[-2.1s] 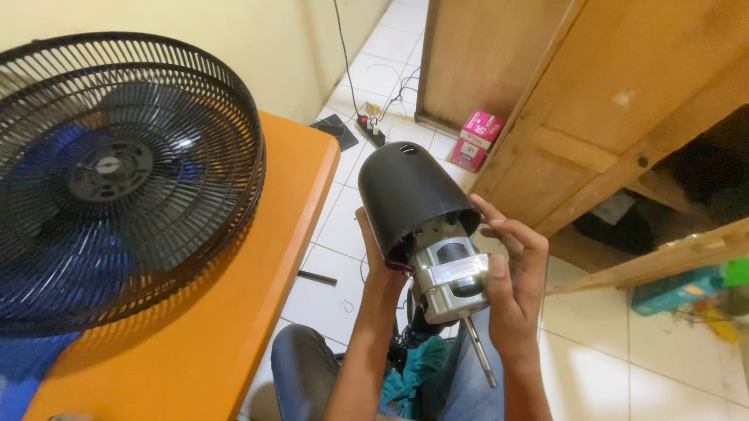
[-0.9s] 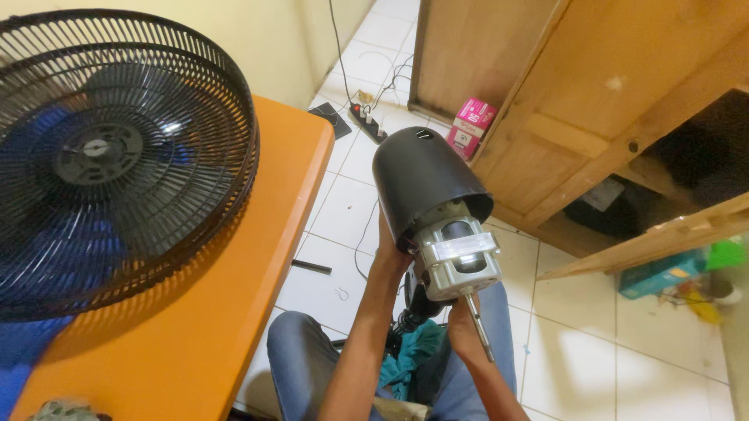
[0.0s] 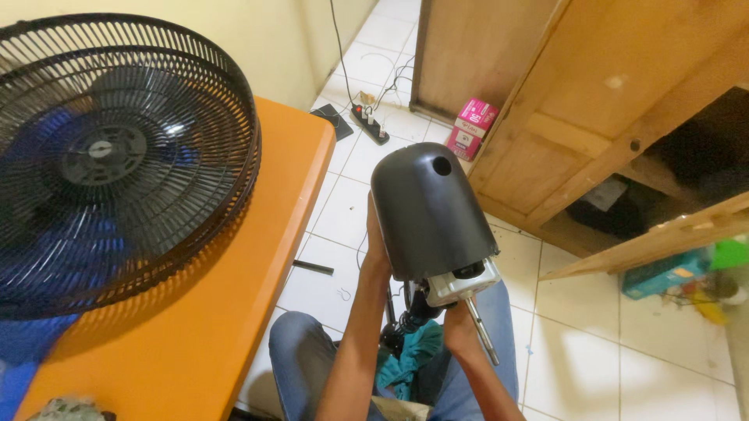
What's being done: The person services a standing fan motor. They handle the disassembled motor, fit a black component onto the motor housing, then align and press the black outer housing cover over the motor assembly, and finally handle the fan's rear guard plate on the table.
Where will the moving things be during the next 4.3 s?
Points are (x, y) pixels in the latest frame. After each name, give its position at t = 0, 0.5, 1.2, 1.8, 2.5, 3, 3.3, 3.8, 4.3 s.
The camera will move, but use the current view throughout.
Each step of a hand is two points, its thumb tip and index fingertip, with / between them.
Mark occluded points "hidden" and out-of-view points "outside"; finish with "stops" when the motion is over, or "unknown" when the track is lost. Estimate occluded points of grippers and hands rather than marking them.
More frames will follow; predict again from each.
black motor housing cover: (431, 210) (434, 214) (438, 221) (450, 229) (466, 237) (479, 246) (459, 236) (463, 232) (461, 224)
fan motor on black stand: (459, 281) (463, 288) (460, 293) (477, 303) (483, 315) (493, 326) (486, 319) (476, 310) (477, 301)
left hand: (393, 189)/(398, 186) (404, 190)/(407, 202) (412, 188)/(415, 192) (380, 213)/(388, 170) (490, 316)/(469, 207) (497, 329)/(481, 227) (505, 385)/(515, 344) (529, 376)/(489, 384) (530, 368)/(485, 375)
right hand: (454, 292)/(449, 275) (455, 295)/(450, 278) (477, 280)/(462, 266) (488, 307)/(495, 221) (501, 306)/(507, 237) (549, 216)/(471, 155) (504, 223)/(446, 169) (505, 210)/(462, 162) (506, 201)/(469, 175)

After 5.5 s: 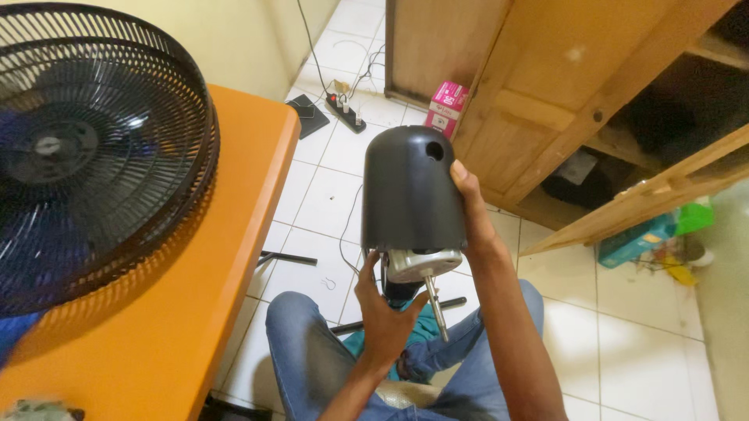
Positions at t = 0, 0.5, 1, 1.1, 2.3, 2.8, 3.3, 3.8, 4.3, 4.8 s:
black motor housing cover: (412, 189) (413, 154) (430, 132) (432, 130) (422, 79) (426, 69) (440, 70) (443, 69) (419, 69) (407, 72)
fan motor on black stand: (421, 264) (413, 224) (405, 194) (405, 192) (385, 124) (394, 110) (408, 110) (410, 110) (390, 123) (380, 132)
left hand: (432, 292)/(373, 255) (423, 260)/(400, 227) (418, 252)/(410, 222) (418, 252)/(411, 221) (397, 215)/(393, 191) (403, 203)/(398, 180) (411, 203)/(407, 173) (413, 204)/(409, 174) (398, 213)/(395, 186) (394, 218)/(389, 193)
right hand: (460, 166)/(429, 168) (461, 138)/(430, 131) (479, 122)/(462, 111) (481, 122)/(465, 111) (450, 77)/(459, 72) (452, 59)/(456, 62) (467, 66)/(471, 71) (457, 73)/(474, 77) (431, 78)/(463, 57) (420, 85)/(455, 56)

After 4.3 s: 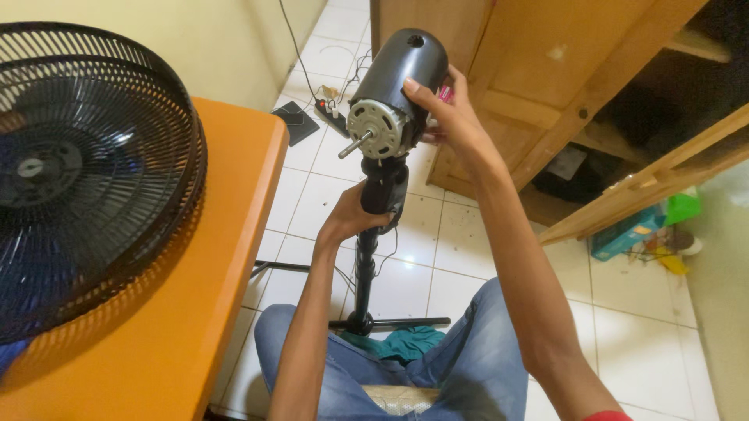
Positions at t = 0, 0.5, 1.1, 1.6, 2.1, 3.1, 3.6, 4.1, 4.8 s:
black motor housing cover: (401, 76) (390, 80) (378, 85) (385, 88) (376, 91) (377, 92) (380, 93) (377, 98) (380, 123)
fan motor on black stand: (377, 130) (367, 139) (357, 147) (362, 146) (352, 150) (357, 154) (360, 155) (356, 158) (350, 175)
left hand: (389, 219)/(385, 192) (384, 224)/(379, 199) (379, 229)/(374, 205) (381, 229)/(376, 204) (376, 232)/(371, 206) (378, 235)/(373, 208) (380, 236)/(373, 208) (378, 237)/(373, 210) (377, 245)/(370, 220)
right hand: (413, 86)/(445, 62) (403, 93)/(437, 62) (389, 98)/(426, 65) (403, 104)/(429, 99) (387, 119)/(417, 106) (389, 122)/(432, 95) (395, 123)/(427, 94) (390, 128)/(421, 110) (388, 155)/(390, 159)

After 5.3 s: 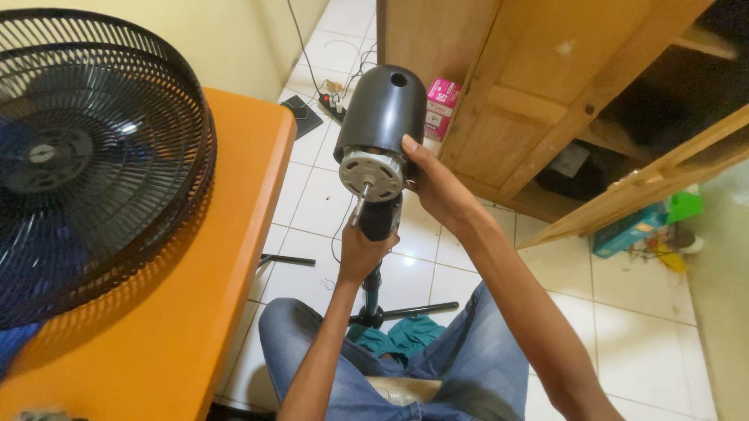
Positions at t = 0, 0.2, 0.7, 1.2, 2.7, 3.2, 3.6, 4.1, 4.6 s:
black motor housing cover: (384, 112) (383, 112) (372, 120) (384, 127) (425, 79) (438, 64) (437, 63) (434, 65) (431, 63)
fan motor on black stand: (372, 177) (383, 179) (385, 186) (390, 194) (445, 136) (462, 116) stops
left hand: (396, 231)/(384, 208) (402, 224)/(380, 202) (398, 233)/(370, 201) (401, 234)/(376, 204) (429, 200)/(398, 174) (447, 179)/(409, 159) stops
right hand: (411, 141)/(386, 144) (420, 137)/(391, 145) (394, 99)/(385, 78) (403, 106)/(402, 79) (457, 58)/(430, 74) (468, 31)/(438, 39) (467, 28)/(438, 39) (469, 31)/(431, 36) (468, 34)/(428, 40)

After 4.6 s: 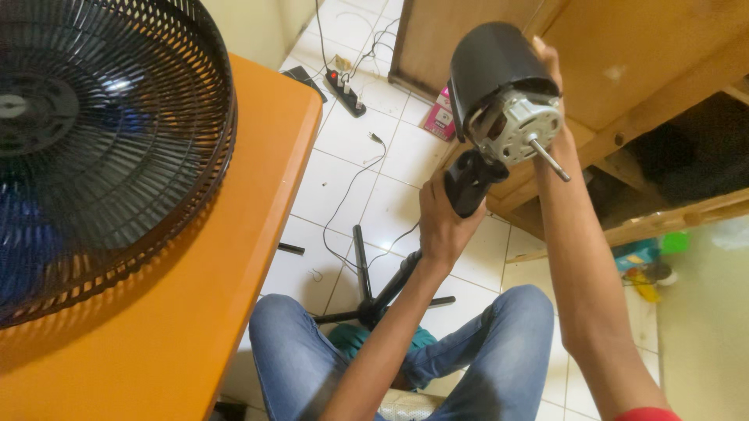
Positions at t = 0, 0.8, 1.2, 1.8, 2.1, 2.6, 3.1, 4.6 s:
black motor housing cover: (499, 64) (495, 70) (490, 73) (489, 71) (488, 73) (493, 85) (492, 83) (454, 119)
fan motor on black stand: (521, 131) (519, 132) (514, 136) (514, 132) (515, 136) (517, 143) (515, 142) (478, 186)
left hand: (483, 196)/(445, 167) (480, 199)/(442, 171) (480, 205)/(441, 173) (478, 206)/(439, 172) (480, 208)/(440, 174) (479, 208)/(441, 172) (481, 210)/(443, 174) (409, 192)/(436, 185)
right hand: (556, 40)/(497, 36) (536, 35)/(495, 47) (532, 32)/(493, 42) (521, 33)/(484, 55) (524, 37)/(490, 62) (540, 47)/(498, 48) (537, 45)/(493, 46) (498, 93)/(460, 96)

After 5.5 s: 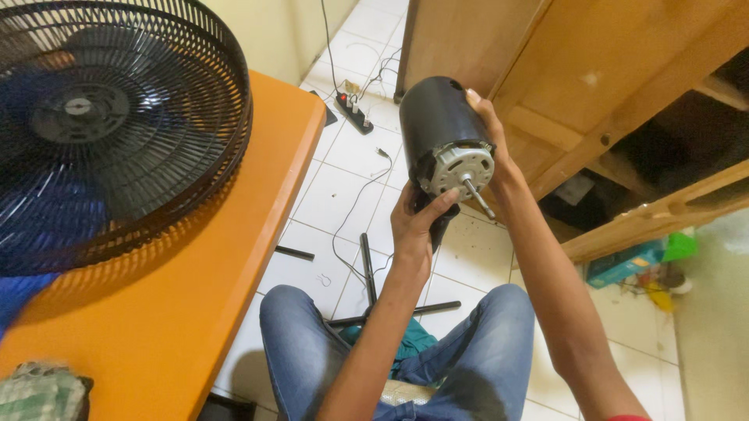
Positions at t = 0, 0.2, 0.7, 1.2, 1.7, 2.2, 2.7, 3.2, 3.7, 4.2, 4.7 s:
black motor housing cover: (440, 118) (443, 117) (441, 116) (443, 116) (439, 115) (437, 117) (441, 119) (446, 131) (449, 134) (455, 138) (458, 144)
right hand: (475, 93)/(445, 95) (479, 99)/(450, 92) (477, 95)/(445, 105) (478, 93)/(447, 107) (469, 90)/(441, 99) (463, 90)/(439, 110) (471, 90)/(440, 105) (482, 107)/(456, 122) (483, 108)/(457, 115) (496, 121)/(461, 125) (503, 132)/(469, 133)

